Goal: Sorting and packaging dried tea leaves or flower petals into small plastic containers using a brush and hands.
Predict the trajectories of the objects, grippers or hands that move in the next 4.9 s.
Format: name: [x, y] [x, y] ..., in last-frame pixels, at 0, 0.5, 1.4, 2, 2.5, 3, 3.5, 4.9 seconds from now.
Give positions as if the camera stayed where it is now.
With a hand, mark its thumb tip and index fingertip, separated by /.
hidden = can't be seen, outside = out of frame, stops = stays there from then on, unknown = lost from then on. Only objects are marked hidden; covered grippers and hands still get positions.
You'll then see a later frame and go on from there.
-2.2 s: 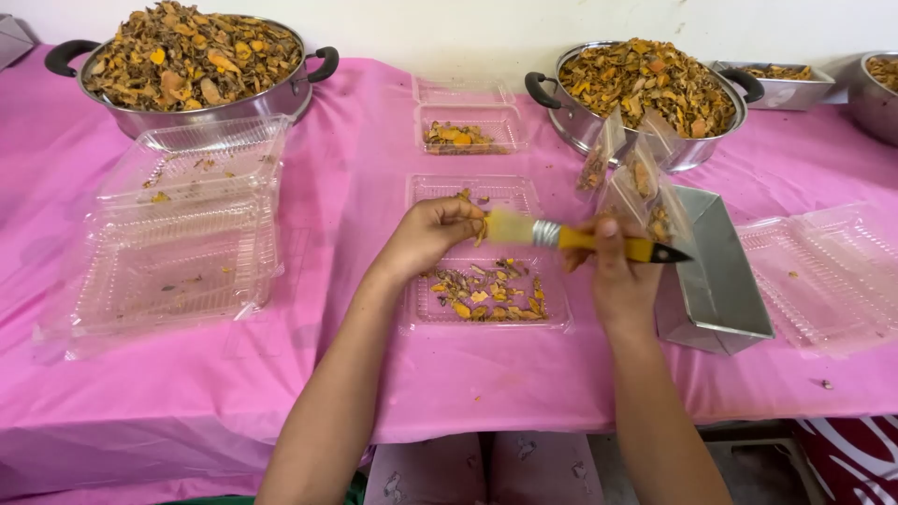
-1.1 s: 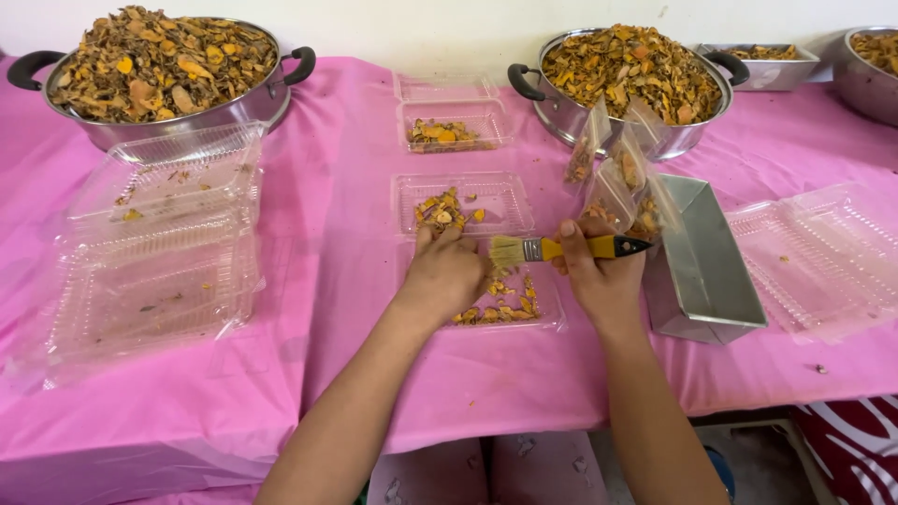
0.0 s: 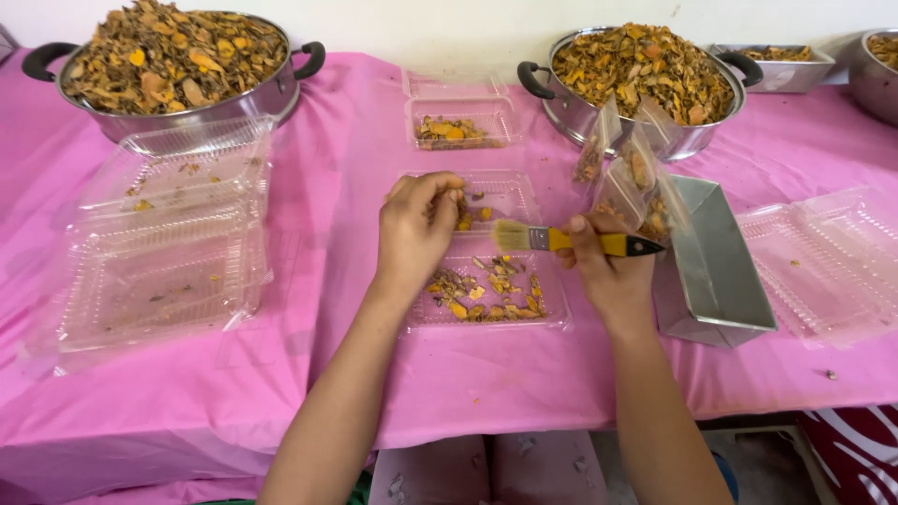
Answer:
yellow-handled paintbrush: [574, 241] [576, 243] [568, 257] [580, 240] [585, 243] [583, 244] [560, 249] [551, 259]
dried orange slice: hidden hidden hidden hidden hidden hidden [476, 211] [463, 189]
left hand: [452, 195]/[461, 183] [479, 292]/[473, 279] [490, 212]/[496, 207] [460, 286]/[467, 282] [465, 288]/[457, 274] [470, 306]/[469, 287] [475, 224]/[477, 203] [465, 193]/[469, 185]
right hand: [571, 217]/[558, 228] [575, 216]/[565, 231] [559, 233]/[555, 253] [582, 216]/[568, 227] [584, 217]/[570, 231] [581, 218]/[568, 232] [561, 228]/[546, 246] [539, 246]/[541, 258]

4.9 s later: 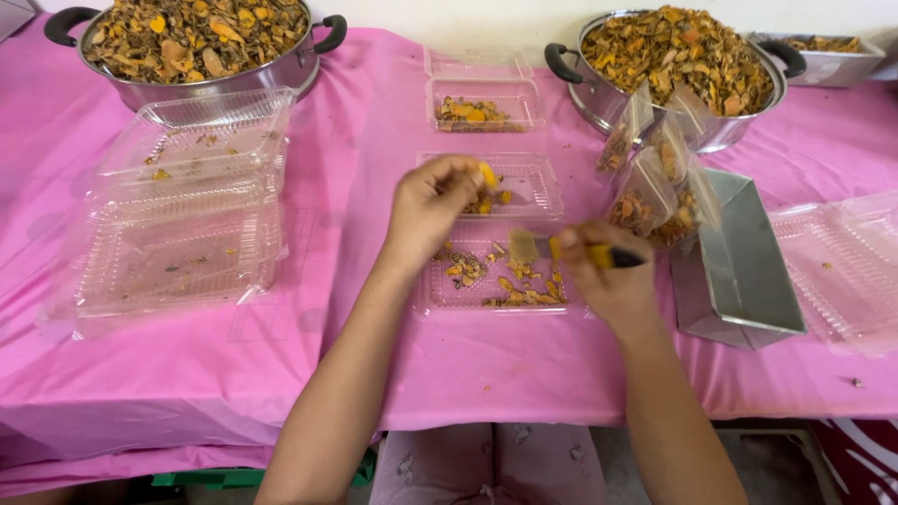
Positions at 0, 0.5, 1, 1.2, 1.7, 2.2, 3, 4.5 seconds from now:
yellow-handled paintbrush: [572, 250] [611, 237] [587, 242] [571, 248] [580, 235] [590, 236] [592, 234] [627, 363]
dried orange slice: hidden hidden [505, 199] [504, 202] [492, 176] hidden hidden hidden
left hand: [488, 178]/[492, 169] [513, 262]/[517, 255] [504, 209]/[512, 200] [509, 202]/[517, 193] [489, 177]/[496, 168] [507, 283]/[505, 275] [497, 193]/[510, 199] [461, 264]/[451, 271]
right hand: [562, 236]/[562, 249] [624, 213]/[598, 226] [588, 230]/[584, 233] [562, 236]/[565, 240] [570, 223]/[569, 223] [581, 217]/[579, 226] [614, 223]/[584, 221] [651, 346]/[625, 350]

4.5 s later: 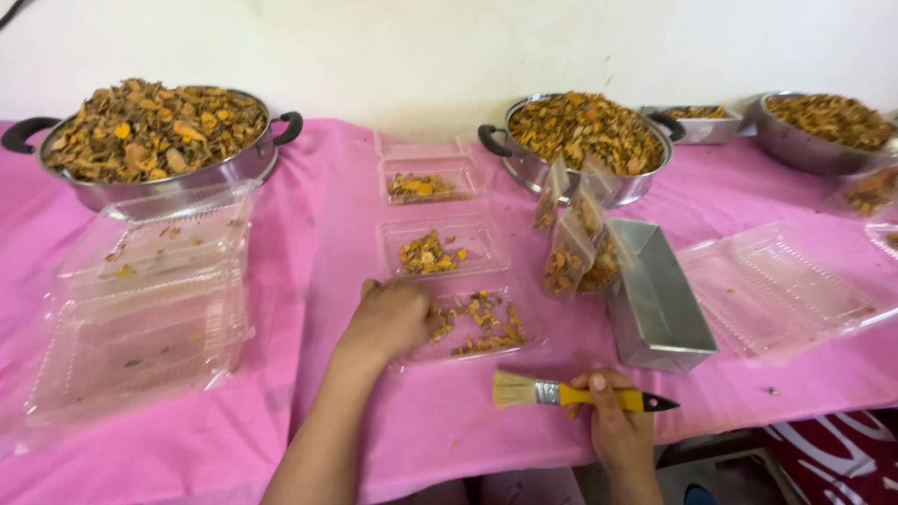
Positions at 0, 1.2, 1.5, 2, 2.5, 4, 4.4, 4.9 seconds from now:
yellow-handled paintbrush: [579, 394] [543, 224] [492, 246] [493, 267] [527, 263] [506, 263] [526, 256] [527, 254]
left hand: [419, 320]/[410, 328] [434, 272]/[427, 274] [430, 262]/[425, 267] [435, 288]/[431, 272] [448, 302]/[453, 260] [448, 282]/[446, 246] [425, 261]/[422, 235] [453, 326]/[455, 318]
right hand: [597, 375]/[576, 383] [539, 188]/[543, 208] [493, 217]/[495, 236] [481, 239]/[486, 245] [521, 225]/[514, 244] [496, 230]/[499, 250] [512, 222]/[508, 250] [525, 218]/[515, 245]

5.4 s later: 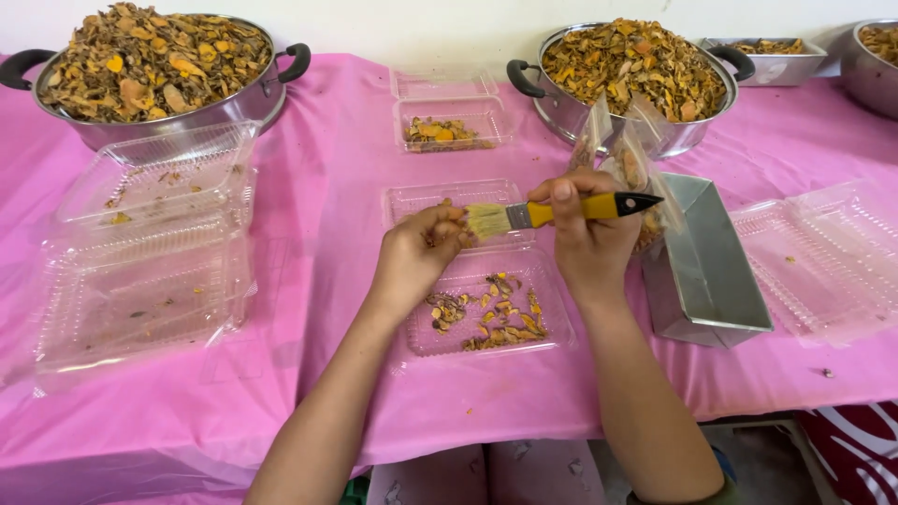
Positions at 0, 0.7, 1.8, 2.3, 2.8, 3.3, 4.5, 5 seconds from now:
yellow-handled paintbrush: [558, 212] [542, 239] [573, 209] [576, 222] [535, 235] [546, 238] [567, 228] [547, 224]
dried orange slice: [464, 222] [477, 256] [473, 241] [480, 255] [471, 255] [470, 251] hidden hidden
left hand: [468, 242]/[468, 219] [475, 260]/[483, 245] [469, 255]/[479, 263] [469, 267]/[480, 267] [466, 268]/[465, 275] [456, 253]/[464, 246] [488, 296]/[481, 294] [458, 231]/[463, 225]
right hand: [560, 175]/[551, 192] [532, 192]/[524, 225] [607, 187]/[578, 188] [592, 184]/[566, 199] [520, 210]/[517, 226] [543, 203]/[528, 227] [571, 178]/[554, 205] [549, 200]/[535, 215]

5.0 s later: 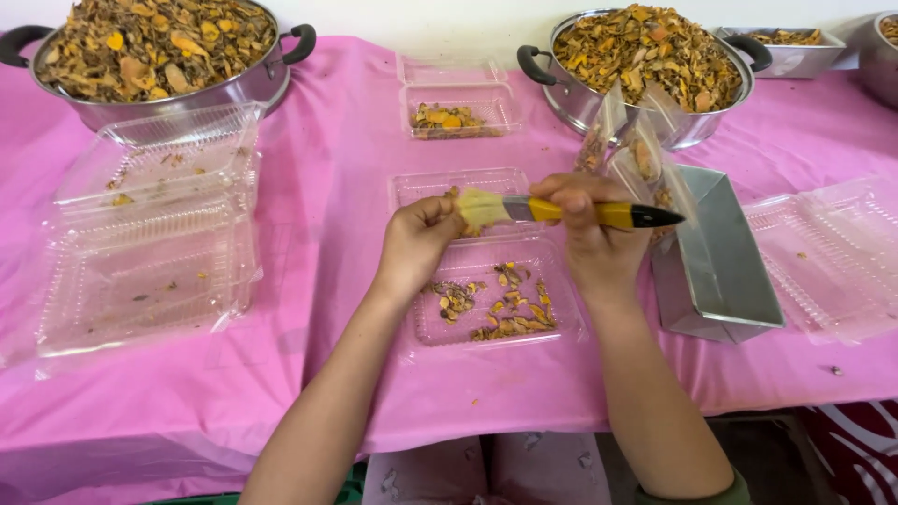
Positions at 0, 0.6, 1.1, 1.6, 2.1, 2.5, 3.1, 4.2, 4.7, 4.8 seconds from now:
yellow-handled paintbrush: [564, 210] [560, 218] [573, 211] [585, 205] [559, 217] [582, 204] [574, 211] [475, 249] [484, 256] [484, 256]
left hand: [468, 217]/[474, 211] [458, 206]/[458, 198] [499, 279]/[492, 280] [462, 216]/[467, 218] [458, 204]/[473, 205] [463, 275]/[469, 250] [460, 265]/[469, 262] unknown
right hand: [569, 185]/[552, 201] [544, 187]/[546, 213] [563, 178]/[551, 205] [606, 175]/[578, 190] [558, 180]/[552, 206] [587, 161]/[566, 189] [572, 169]/[557, 199] [479, 279]/[459, 259] [494, 277]/[468, 237] [511, 284]/[492, 239]

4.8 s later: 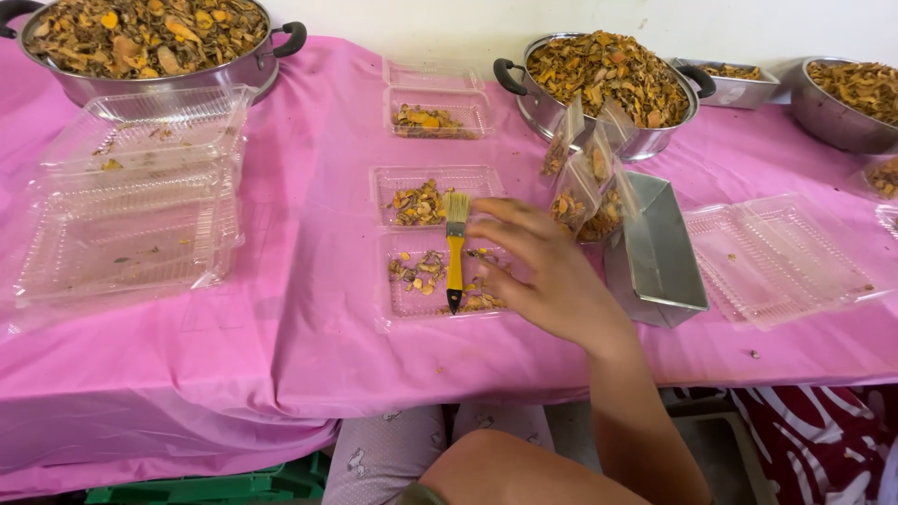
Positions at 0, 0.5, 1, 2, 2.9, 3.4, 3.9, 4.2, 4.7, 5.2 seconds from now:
yellow-handled paintbrush: [456, 251] [456, 251] [456, 251] [456, 251] [462, 254] [520, 207] [575, 201] [528, 154] [524, 250] [502, 256]
clear clamshell container with dried slices: [445, 241] [445, 241] [445, 241] [463, 242] [455, 245] [461, 252] stops
stack of empty clear zip bags: hidden [884, 400] [663, 294] [679, 237] [655, 236] stops
right hand: [483, 274]/[468, 234] [810, 369]/[781, 324] [671, 333]/[678, 259] [719, 220]/[714, 172] [480, 278]/[449, 259] [520, 214]/[515, 200] [584, 200]/[585, 196] [533, 155]/[537, 150] [529, 258]/[529, 250] [522, 261]/[511, 247]

